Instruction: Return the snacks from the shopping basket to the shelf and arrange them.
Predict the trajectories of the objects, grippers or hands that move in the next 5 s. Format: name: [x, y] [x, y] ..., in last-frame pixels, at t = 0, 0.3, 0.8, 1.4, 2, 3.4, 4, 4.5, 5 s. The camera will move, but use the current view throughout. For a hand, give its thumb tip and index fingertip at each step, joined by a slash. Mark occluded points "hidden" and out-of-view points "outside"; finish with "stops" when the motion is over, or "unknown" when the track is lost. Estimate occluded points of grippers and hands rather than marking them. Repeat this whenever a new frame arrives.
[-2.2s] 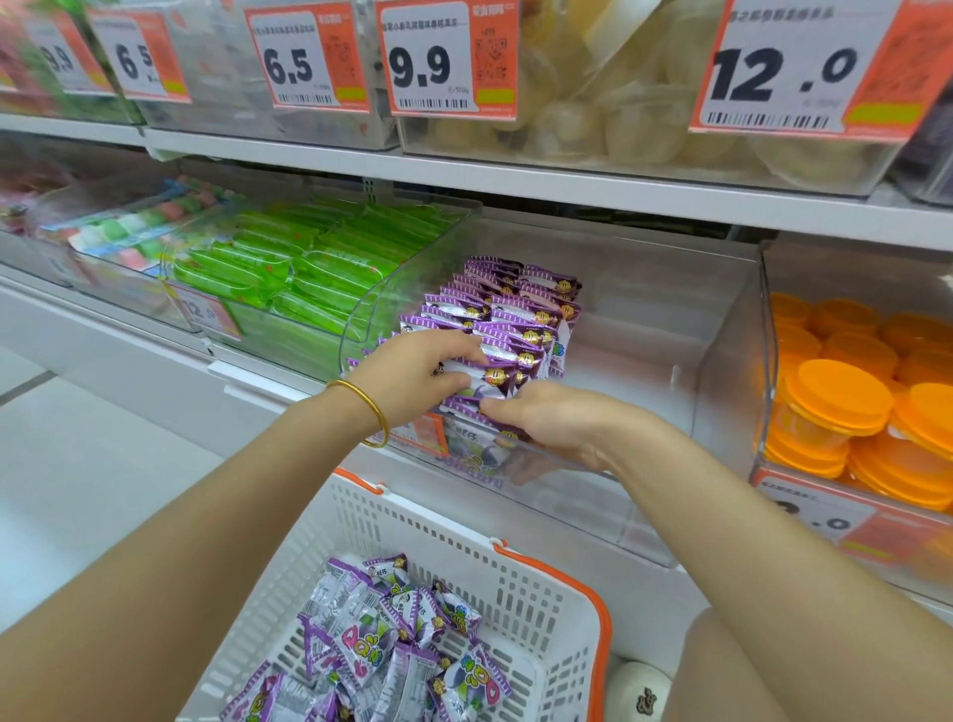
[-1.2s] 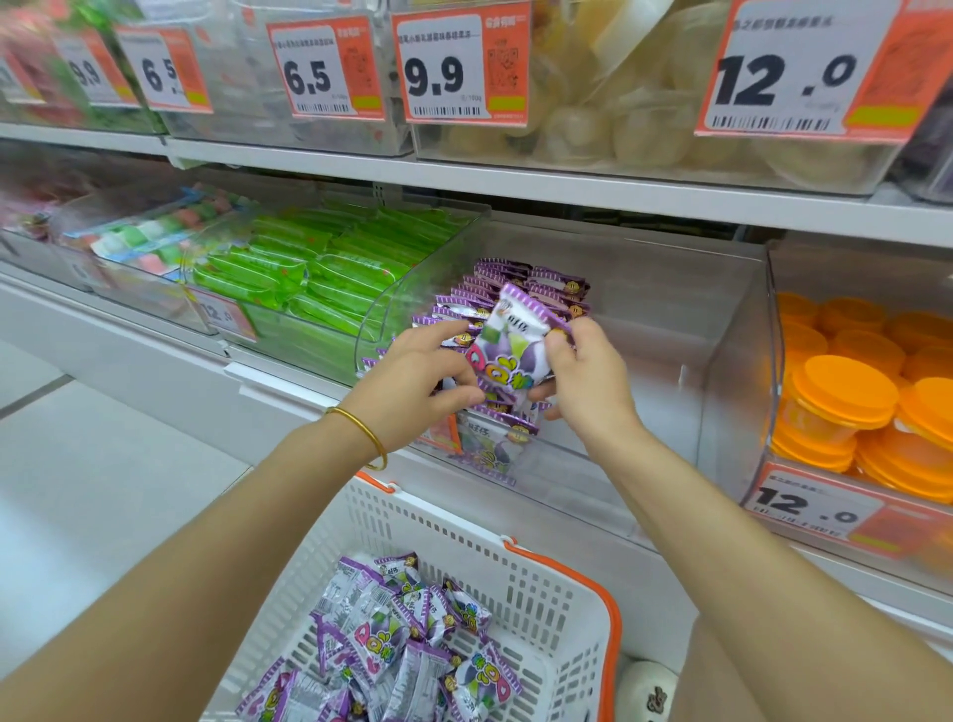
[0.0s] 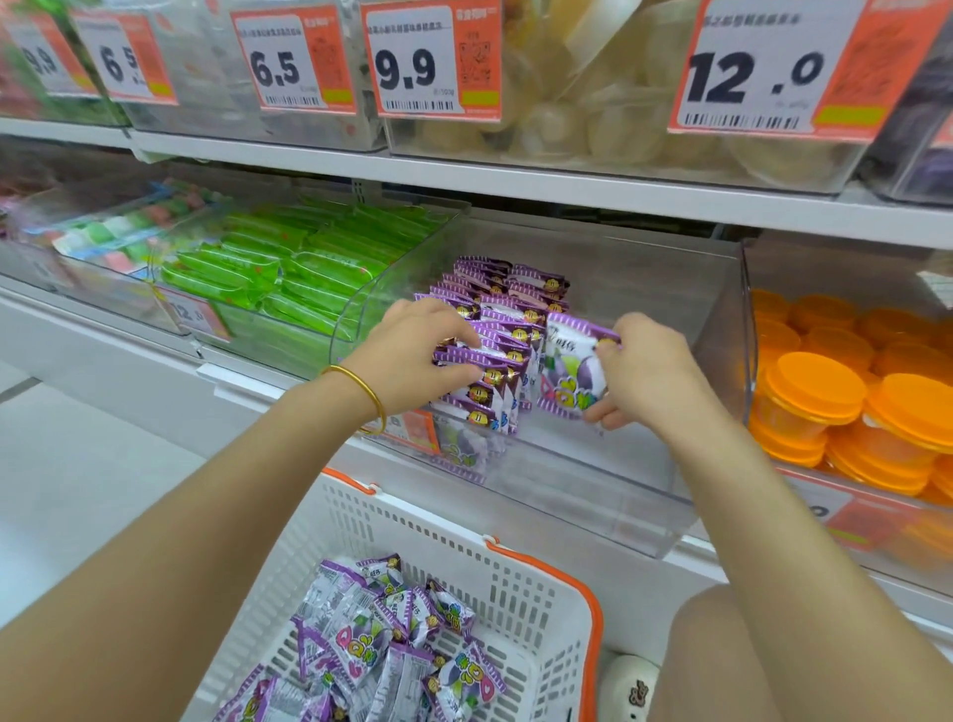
purple QQ candy packet: [575, 366] [596, 317] [584, 306] [591, 323] stops
bunch of purple QQ candy packets: hidden hidden hidden hidden [405, 672] [413, 602] [324, 678] [358, 681] [357, 670]
left hand: [487, 374]/[482, 353] [519, 369]/[521, 328] [500, 361]/[510, 329] [385, 482]/[396, 455] [383, 667]/[379, 650] [432, 571]/[423, 577] [310, 651]/[304, 673] [319, 654]/[316, 678] [344, 642]/[331, 671]
right hand: [616, 351]/[605, 354] [613, 322]/[626, 314] [582, 306]/[583, 312] [483, 449]/[476, 446] [453, 684]/[490, 655] [425, 629]/[435, 594] [447, 610]/[455, 599] [459, 601]/[463, 631] [426, 597]/[441, 606]

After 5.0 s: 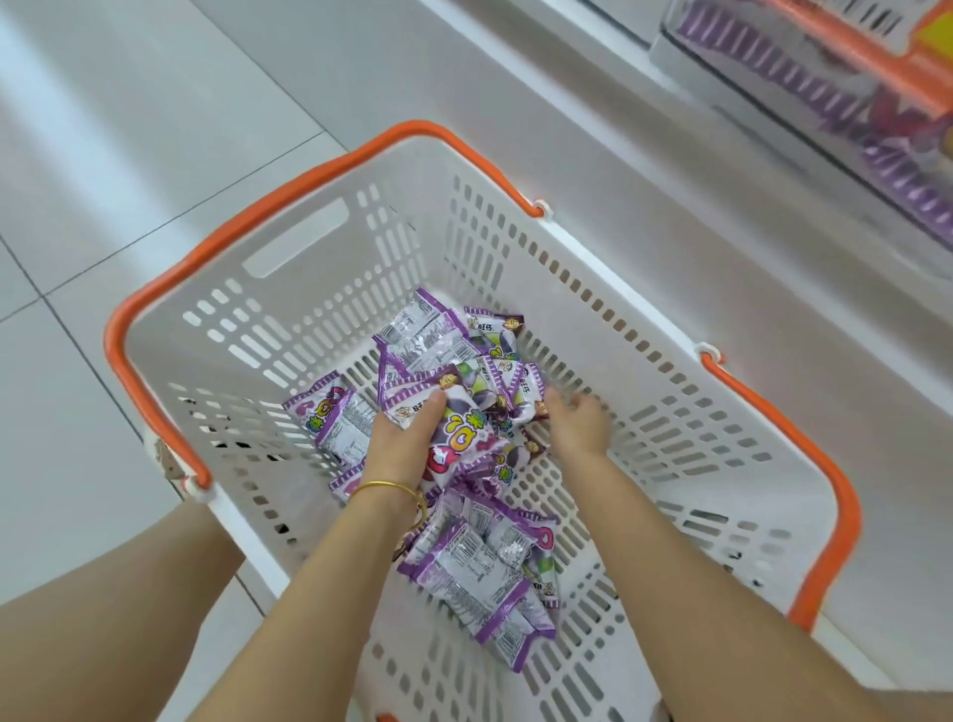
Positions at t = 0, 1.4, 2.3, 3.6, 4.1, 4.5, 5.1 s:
bunch of purple QQ candy packets: [450, 427] hidden hidden outside hidden outside outside

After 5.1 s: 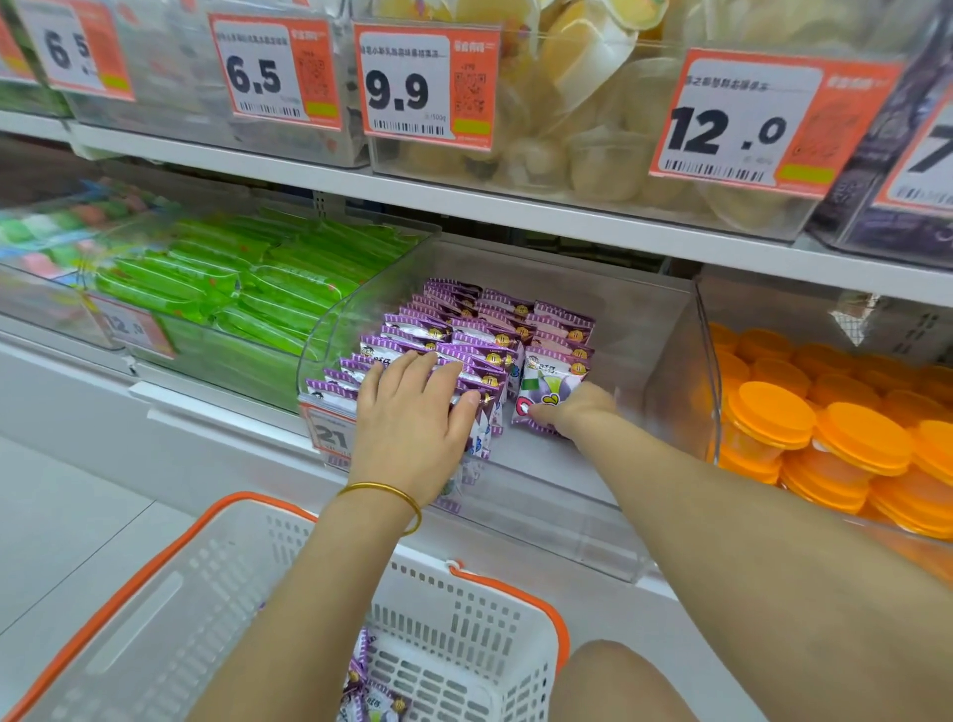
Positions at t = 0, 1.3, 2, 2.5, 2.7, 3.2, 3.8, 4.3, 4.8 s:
bunch of purple QQ candy packets: hidden hidden [330, 681] [293, 678] [335, 684] [298, 684] [386, 619] [473, 559] [537, 368]
purple QQ candy packet: hidden hidden hidden hidden hidden [374, 717] [460, 665] hidden hidden
left hand: [471, 391]/[454, 366] [270, 630]/[286, 601] [328, 688]/[296, 675] [290, 681]/[267, 662] [320, 656]/[322, 667] [292, 660]/[259, 671] [393, 620]/[358, 602] [503, 523]/[465, 498] [483, 323]/[480, 324]
right hand: [527, 394]/[554, 396] [389, 642]/[381, 631] [351, 655]/[364, 665] [368, 627]/[361, 633] [330, 633]/[326, 633] outside/[399, 682] [441, 639]/[452, 608] [529, 498]/[535, 496] [517, 397]/[539, 340]

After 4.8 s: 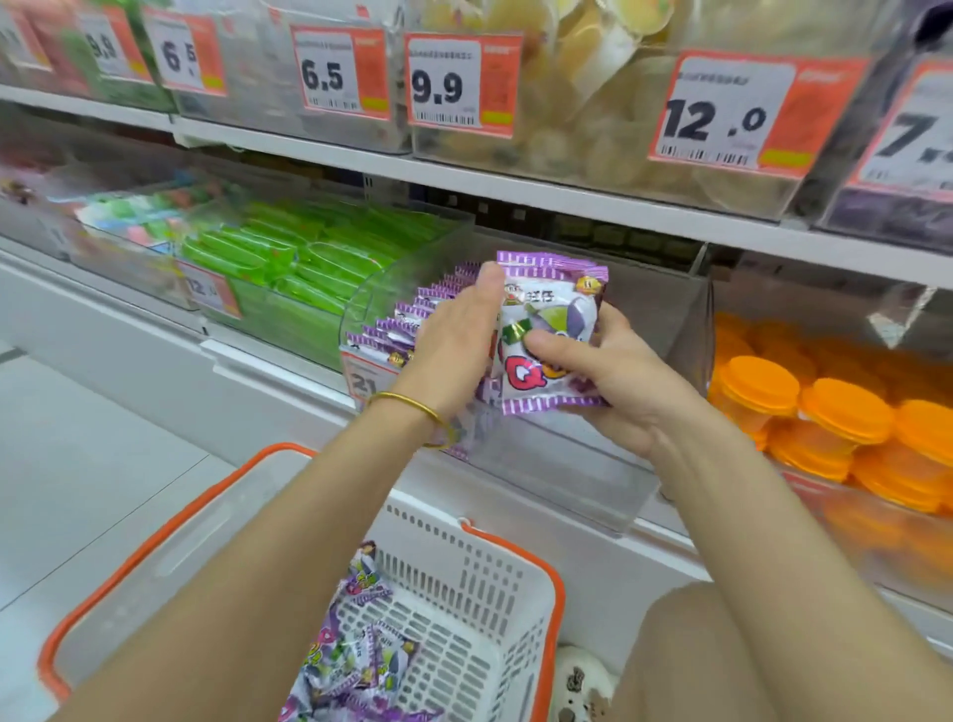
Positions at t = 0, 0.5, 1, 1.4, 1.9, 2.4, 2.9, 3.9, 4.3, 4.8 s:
bunch of purple QQ candy packets: [546, 333] [548, 377] stops
bunch of purple QQ candy packets: hidden hidden hidden hidden hidden [371, 649] [403, 600] [428, 540] [437, 541] [443, 549]
purple QQ candy packet: hidden hidden hidden hidden hidden [325, 643] [324, 579] [393, 478] [387, 468] [381, 502]
left hand: [495, 280]/[496, 289] [497, 373]/[493, 333] [498, 368]/[492, 331] [485, 356]/[475, 328] [292, 567]/[306, 532] [324, 651]/[297, 638] [333, 594]/[292, 599] [358, 445]/[383, 465] [342, 446]/[385, 471] [388, 524]/[383, 506]
right hand: [520, 344]/[547, 305] [523, 373]/[584, 351] [511, 381]/[568, 366] [530, 367]/[583, 335] [401, 609]/[406, 597] [359, 642]/[394, 627] [406, 584]/[419, 575] [447, 513]/[443, 495] [450, 526]/[448, 497] [449, 509]/[468, 504]

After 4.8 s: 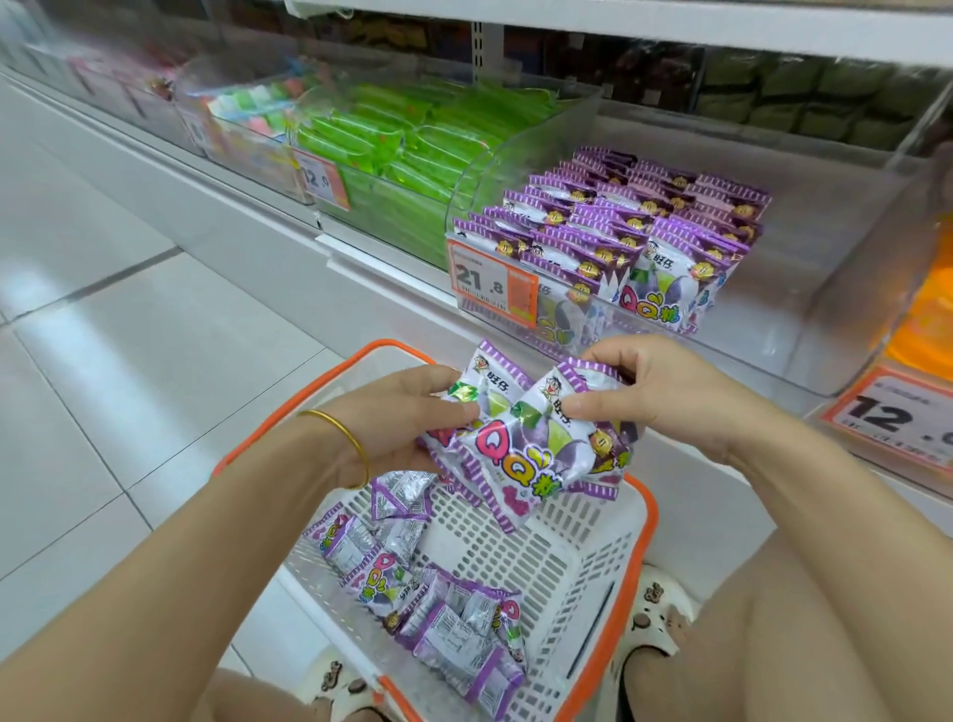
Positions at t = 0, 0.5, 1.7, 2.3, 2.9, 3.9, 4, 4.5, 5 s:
bunch of purple QQ candy packets: [543, 444] [590, 421] [706, 214] [661, 307] [652, 302] stops
purple QQ candy packet: [479, 395] [459, 410] hidden hidden hidden hidden hidden hidden hidden
bunch of purple QQ candy packets: hidden hidden hidden hidden hidden [395, 463] [399, 465] [413, 505] [416, 488]
purple QQ candy packet: [452, 458] [452, 458] [452, 458] [452, 458] [452, 458] [449, 460] [453, 459] [441, 472] [421, 485]
left hand: [486, 415]/[480, 400] [473, 392]/[450, 375] [641, 196]/[621, 179] [617, 274]/[597, 251] [444, 333]/[451, 316] [388, 463]/[388, 464] [394, 460]/[395, 467] [429, 504]/[427, 488] [411, 469]/[395, 483]
right hand: [552, 406]/[573, 404] [572, 388]/[579, 383] [669, 255]/[654, 222] [629, 326]/[688, 285] [582, 333]/[581, 299] [449, 465]/[457, 473] [454, 460]/[461, 467] [442, 456]/[437, 454] [426, 454]/[413, 468]

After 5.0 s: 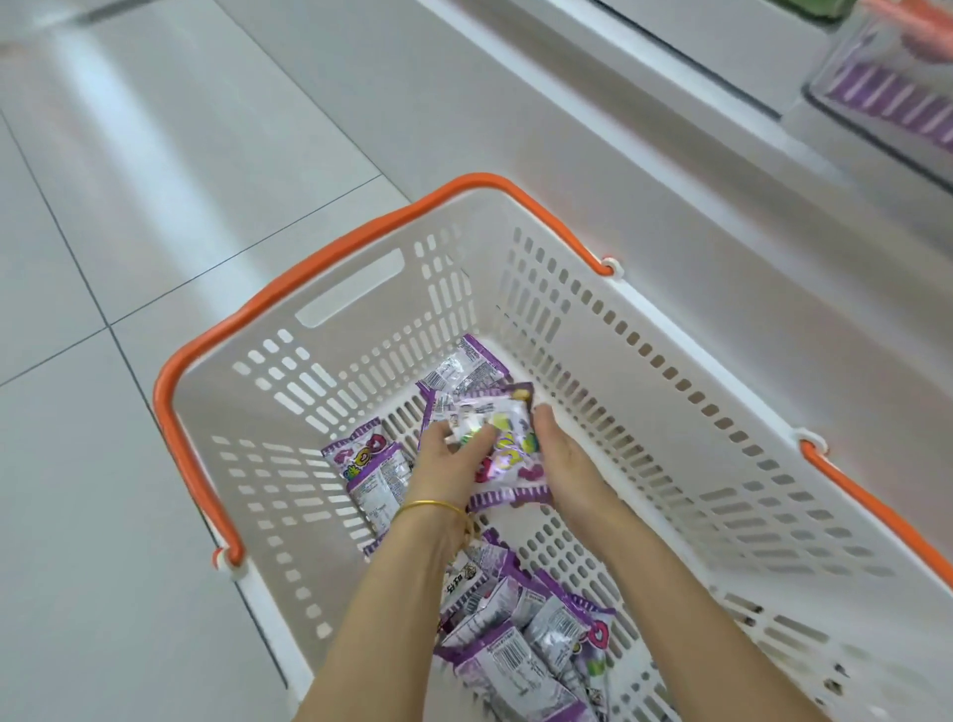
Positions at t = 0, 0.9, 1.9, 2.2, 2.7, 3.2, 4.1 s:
bunch of purple QQ candy packets: [494, 444] [426, 426] [397, 418] [467, 444] outside hidden hidden
purple QQ candy packet: [506, 447] [510, 417] hidden hidden hidden hidden hidden
purple QQ candy packet: [465, 368] [465, 368] [516, 415] [662, 478] hidden hidden hidden
left hand: [493, 415]/[460, 420] [413, 410]/[380, 401] [384, 387]/[334, 403] [457, 409]/[381, 398] unknown
right hand: [524, 400]/[493, 408] [528, 399]/[501, 408] [507, 397]/[511, 382] [664, 450]/[613, 438] unknown

